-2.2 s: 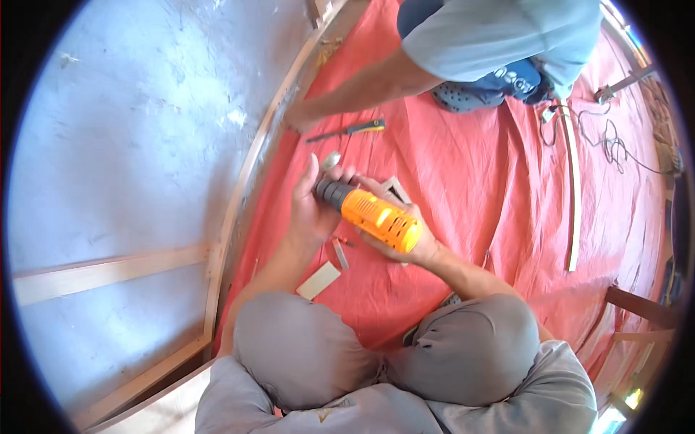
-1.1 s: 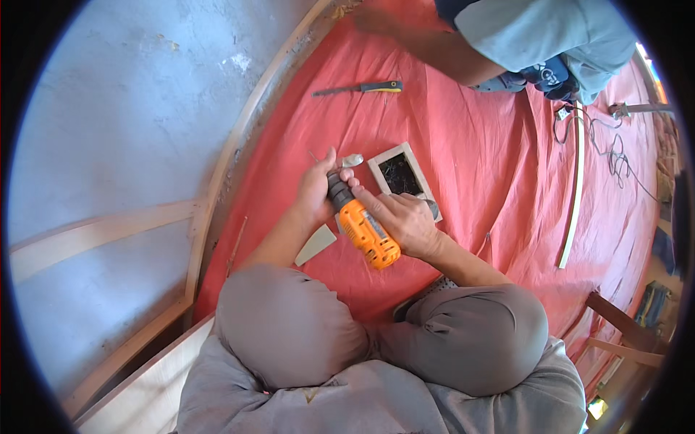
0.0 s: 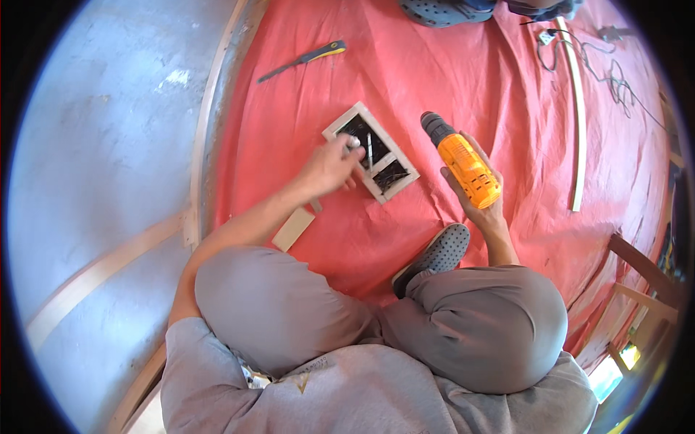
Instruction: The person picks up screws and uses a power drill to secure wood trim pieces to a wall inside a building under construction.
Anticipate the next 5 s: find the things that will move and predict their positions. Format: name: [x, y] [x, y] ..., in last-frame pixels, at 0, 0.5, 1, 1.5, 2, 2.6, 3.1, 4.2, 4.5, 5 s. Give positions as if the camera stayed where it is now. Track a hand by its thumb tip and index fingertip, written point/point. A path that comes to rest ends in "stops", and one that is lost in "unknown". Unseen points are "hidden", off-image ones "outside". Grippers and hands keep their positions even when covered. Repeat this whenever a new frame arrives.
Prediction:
orange cordless drill: [466, 166] [446, 169] [432, 166] [435, 157] [455, 156] [416, 152] [323, 172] [197, 230] [220, 245] [215, 256]
countersink bit with red collar: [312, 186] [317, 188] [306, 183] [286, 200] [331, 141] [263, 149] [175, 168] [97, 213] [73, 233] [65, 244]
small clear plastic bit case with orange end: [316, 204] [316, 204] [316, 204] [310, 210] [346, 168] hidden hidden [359, 141] stops
left hand: [358, 149]/[354, 149] [319, 175]/[304, 192] [300, 175]/[304, 184] [299, 195]/[286, 197] [349, 147]/[335, 137] [298, 104]/[313, 94] [175, 138]/[193, 132] [84, 149]/[114, 157] [82, 168]/[130, 162] [67, 183]/[104, 132]
right hand: [444, 171]/[463, 135] [422, 178]/[435, 136] [404, 180]/[415, 134] [409, 171]/[423, 131] [427, 165]/[445, 124] [387, 175]/[390, 131] [304, 180]/[281, 132] [209, 197]/[169, 162] [222, 200]/[190, 169] [218, 208]/[184, 177]

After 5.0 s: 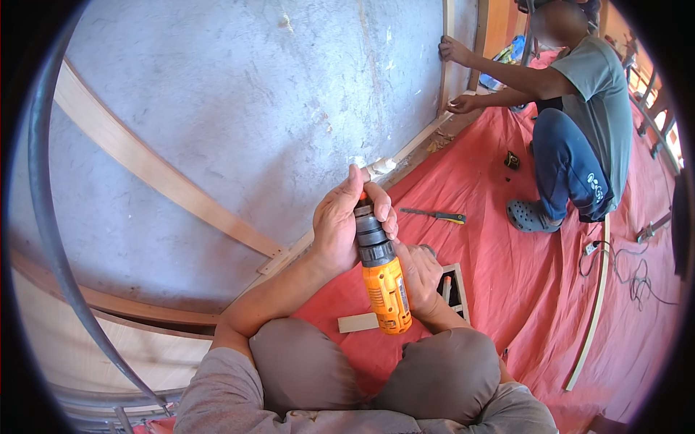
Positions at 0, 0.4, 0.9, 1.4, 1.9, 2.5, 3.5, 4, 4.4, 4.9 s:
orange cordless drill: [386, 288] [384, 289] [388, 286] [381, 288] [390, 280] [516, 312] [519, 313] [514, 298] [511, 300] [507, 295]
wooden screw box: [453, 291] [453, 291] [453, 291] [453, 291] [453, 291] [453, 291] [445, 299] [444, 299] [447, 282] [435, 255]
countersink bit with red collar: [363, 196] [362, 196] [376, 191] [360, 193] [453, 231] [506, 255] [493, 284] [480, 278] [477, 276] [475, 270]
left hand: [347, 166]/[389, 176] [343, 162]/[385, 170] [359, 167]/[394, 191] [376, 189]/[391, 181] [368, 178]/[392, 194] [429, 311]/[416, 313] [417, 303]/[415, 309] [419, 305]/[414, 310] [423, 284]/[417, 290] [425, 253]/[414, 255]
right hand: [386, 268]/[398, 238] [386, 267]/[398, 238] [392, 262]/[406, 236] [384, 273]/[392, 243] [394, 270]/[404, 239] [500, 304]/[511, 297] [509, 317]/[510, 309] [505, 304]/[500, 299] stops

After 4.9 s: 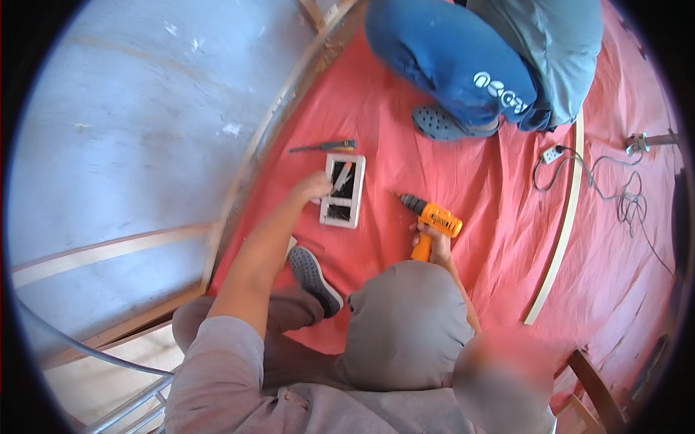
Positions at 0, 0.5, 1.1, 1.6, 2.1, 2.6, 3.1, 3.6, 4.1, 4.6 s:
orange cordless drill: [435, 221] [424, 237] [385, 261] [378, 261] [399, 270] [413, 255] [386, 267] [396, 261] [388, 263] [389, 266]
long silver screwdriver bit: [343, 183] [343, 183] [343, 183] [343, 183] [343, 183] [343, 195] [355, 189] [362, 189] [354, 186] [354, 188]
countersink bit with red collar: [396, 195] [377, 206] hidden hidden [354, 224] [352, 218] stops
left hand: [342, 187]/[334, 189] [388, 194]/[396, 204] [378, 209]/[377, 211] [362, 207]/[369, 217] [349, 217]/[336, 219] [341, 208]/[341, 201] [353, 196]/[362, 199] [362, 197]/[375, 201] [354, 193]/[367, 206] [361, 194]/[373, 208]
right hand: [431, 230]/[431, 223] [406, 245]/[408, 229] [376, 258]/[381, 237] [378, 257]/[379, 233] [394, 273]/[400, 247] [395, 264]/[399, 247] [380, 263]/[384, 237] [387, 258]/[397, 230] [386, 259]/[391, 232] [389, 259]/[393, 235]

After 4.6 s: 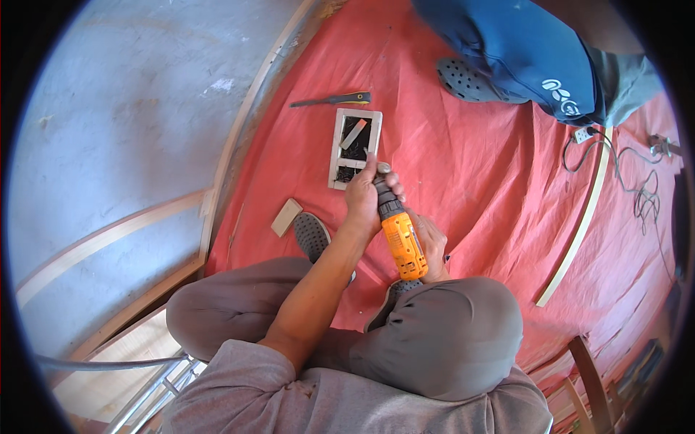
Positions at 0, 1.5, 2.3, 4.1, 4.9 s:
orange cordless drill: [402, 242] [429, 238] [405, 247] [416, 245] [413, 250]
long silver screwdriver bit: [368, 155] [386, 165] hidden [393, 169] [394, 168]
left hand: [368, 154]/[383, 171] [376, 153]/[396, 169] [388, 148]/[400, 166] [383, 137]/[404, 158] [388, 140]/[407, 163]
right hand: [401, 233]/[407, 206] [398, 239]/[403, 221] [409, 237]/[416, 208] [415, 233]/[425, 208] [417, 233]/[426, 207]

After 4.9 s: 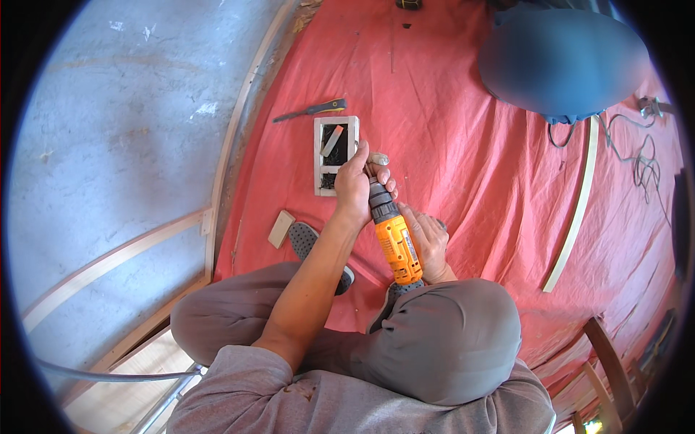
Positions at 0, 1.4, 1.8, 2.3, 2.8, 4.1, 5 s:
orange cordless drill: [396, 246] [424, 226] [419, 225] [421, 221] [423, 220] [377, 91] outside
long silver screwdriver bit: [367, 168] [389, 161] [355, 179] [352, 177] [355, 172] [284, 62] outside
black screw: hidden hidden [316, 172] [333, 166] [337, 160] [295, 64] outside
left hand: [359, 141]/[380, 161] [330, 176]/[321, 169] [315, 169]/[307, 159] [322, 161]/[314, 152] [327, 156]/[321, 147] [282, 57]/[294, 53] outside
right hand: [400, 229]/[404, 202] [410, 227]/[423, 203] [399, 237]/[401, 222] [394, 234]/[394, 221] [395, 232]/[396, 218] [334, 119]/[350, 97] [353, 0]/outside

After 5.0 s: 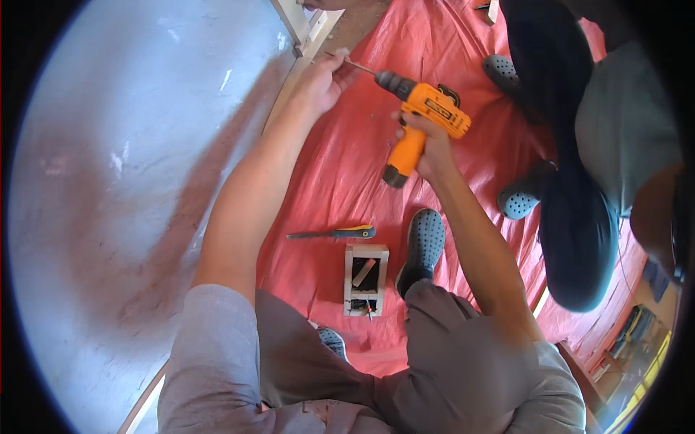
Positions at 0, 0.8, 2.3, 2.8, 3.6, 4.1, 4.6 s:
orange cordless drill: [431, 110] [405, 59] [404, 57] [405, 58] [401, 56] stops
long silver screwdriver bit: [362, 67] [343, 34] [339, 34] [339, 35] [336, 35] [332, 35] [330, 35]
black screw: [336, 56] [317, 33] stops
left hand: [339, 52]/[345, 53] [320, 29]/[323, 32] [331, 135]/[328, 132] [337, 139]/[333, 129] [338, 143]/[331, 137] stops
right hand: [408, 117]/[405, 108] [383, 65]/[380, 60] [384, 63]/[380, 59] [384, 67]/[381, 64] [378, 66]/[376, 60] stops

